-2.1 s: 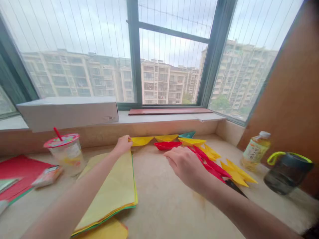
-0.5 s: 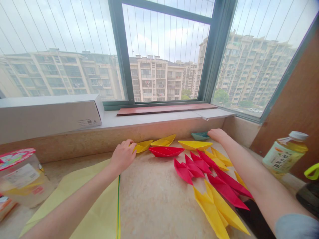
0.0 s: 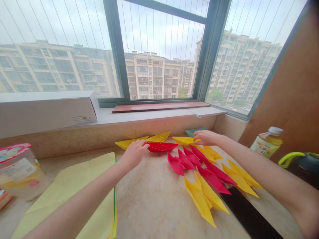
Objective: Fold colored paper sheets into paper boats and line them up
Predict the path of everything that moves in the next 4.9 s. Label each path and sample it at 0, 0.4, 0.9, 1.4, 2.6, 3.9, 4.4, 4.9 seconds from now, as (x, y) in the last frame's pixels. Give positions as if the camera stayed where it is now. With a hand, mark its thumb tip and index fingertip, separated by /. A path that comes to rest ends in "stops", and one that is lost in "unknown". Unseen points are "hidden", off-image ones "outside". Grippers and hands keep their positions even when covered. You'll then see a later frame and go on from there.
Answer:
yellow paper boat: (130, 143) (130, 143) (130, 143) (130, 143) (130, 143) hidden (133, 148) (132, 152)
yellow paper boat: (159, 138) (159, 138) (159, 138) (158, 138) hidden (168, 143) stops
yellow paper boat: (186, 140) (188, 139) (201, 138) (205, 138) stops
red paper boat: (161, 147) (162, 147) (163, 147) (162, 147) (177, 144) (174, 150) stops
left hand: (144, 149)/(149, 147) (145, 149)/(149, 149) (149, 149)/(150, 152) (148, 149)/(149, 152) (167, 144)/(168, 145) (72, 221)/(76, 224) (70, 220)/(73, 227) (72, 218)/(74, 225)
right hand: (196, 144)/(195, 144) (201, 139)/(201, 143) (215, 138)/(212, 141) (171, 136)/(167, 137) unknown

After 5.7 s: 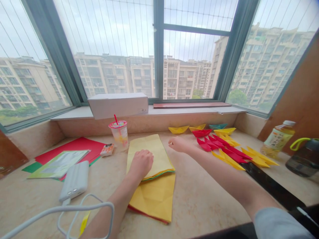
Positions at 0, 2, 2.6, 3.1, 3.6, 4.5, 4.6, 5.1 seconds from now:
pale yellow paper sheet: (150, 154) (149, 134) (170, 138) (170, 141) (179, 139) (172, 163) (171, 162) (176, 160)
left hand: (152, 156)/(151, 160) (148, 147)/(148, 140) (155, 149)/(156, 144) (163, 154)/(165, 150) (136, 142)/(153, 142) (154, 150)/(157, 145) (152, 148)/(158, 145) (159, 158)/(155, 142)
right hand: (170, 146)/(171, 144) (163, 172)/(158, 165) (185, 150)/(185, 151) unknown

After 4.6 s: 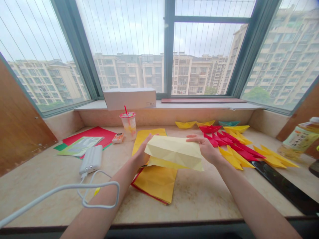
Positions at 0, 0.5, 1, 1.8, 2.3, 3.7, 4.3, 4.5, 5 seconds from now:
pale yellow paper sheet: (174, 152) (179, 151) (177, 145) (185, 133) (169, 137) (174, 158) (170, 160) (168, 163) (167, 164)
left hand: (156, 136)/(162, 135) (162, 146)/(159, 133) (163, 142)/(162, 134) (162, 138)/(158, 130) (167, 144)/(169, 136) (169, 145)/(172, 141) (166, 142)/(167, 151) (166, 143)/(165, 152) (168, 144)/(165, 150)
right hand: (190, 147)/(187, 142) (193, 139)/(192, 129) (188, 142)/(186, 137) (196, 138)/(194, 133) (178, 160)/(171, 153) (190, 139)/(181, 145) (182, 150)/(176, 145) (182, 156)/(172, 152) (180, 163)/(171, 154)

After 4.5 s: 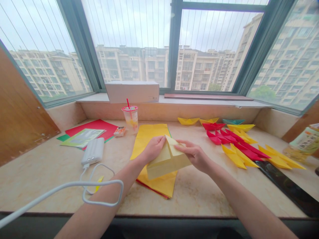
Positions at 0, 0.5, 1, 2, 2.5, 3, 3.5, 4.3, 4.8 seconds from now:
pale yellow paper sheet: (169, 158) (168, 159) (168, 162) (173, 153) (176, 139) (187, 141) (182, 138) (179, 138) (179, 137)
left hand: (168, 137)/(167, 146) (170, 139)/(166, 144) (176, 142)/(167, 150) (164, 134)/(164, 141) (157, 132)/(158, 137) (180, 143)/(174, 133) (177, 144)/(181, 139) (176, 146)/(179, 137) (175, 145)/(178, 134)
right hand: (183, 152)/(174, 147) (181, 158)/(173, 149) (174, 154)/(172, 139) (182, 144)/(188, 129) (175, 150)/(181, 131) (188, 144)/(185, 130) (186, 142)/(189, 126) (186, 144)/(185, 135) (185, 142)/(187, 141)

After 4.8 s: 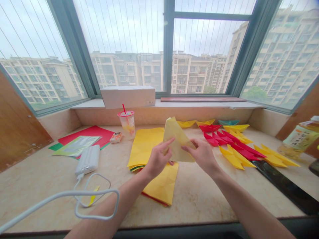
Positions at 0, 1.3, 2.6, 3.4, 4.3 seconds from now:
pale yellow paper sheet: (177, 141) (171, 135) (174, 139) (172, 142) (167, 138)
left hand: (173, 149)/(175, 138) (166, 144)/(164, 132) (174, 156)/(179, 141) (174, 147)/(178, 142) (170, 143)/(175, 140)
right hand: (183, 146)/(185, 145) (189, 152)/(176, 144) (183, 150)/(180, 137) (179, 154)/(169, 147) (185, 143)/(190, 131)

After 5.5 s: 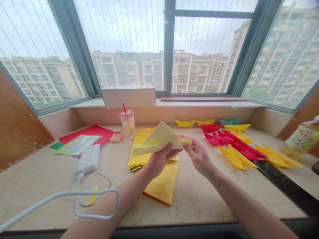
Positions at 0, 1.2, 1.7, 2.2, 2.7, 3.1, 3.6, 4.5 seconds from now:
pale yellow paper sheet: (162, 139) (161, 141) (170, 131) (174, 131) (177, 131) (175, 130) stops
left hand: (173, 144)/(176, 141) (173, 146)/(176, 142) (158, 134)/(149, 125) (154, 132)/(154, 134) (157, 135)/(160, 137) (159, 134)/(162, 133) (157, 134)/(151, 126) (157, 134)/(155, 129)
right hand: (184, 144)/(180, 138) (183, 145)/(179, 146) (188, 138)/(187, 144) (193, 136)/(191, 139) (194, 136)/(192, 139) (194, 135)/(191, 135) (193, 134)/(194, 135) (190, 136)/(188, 137)

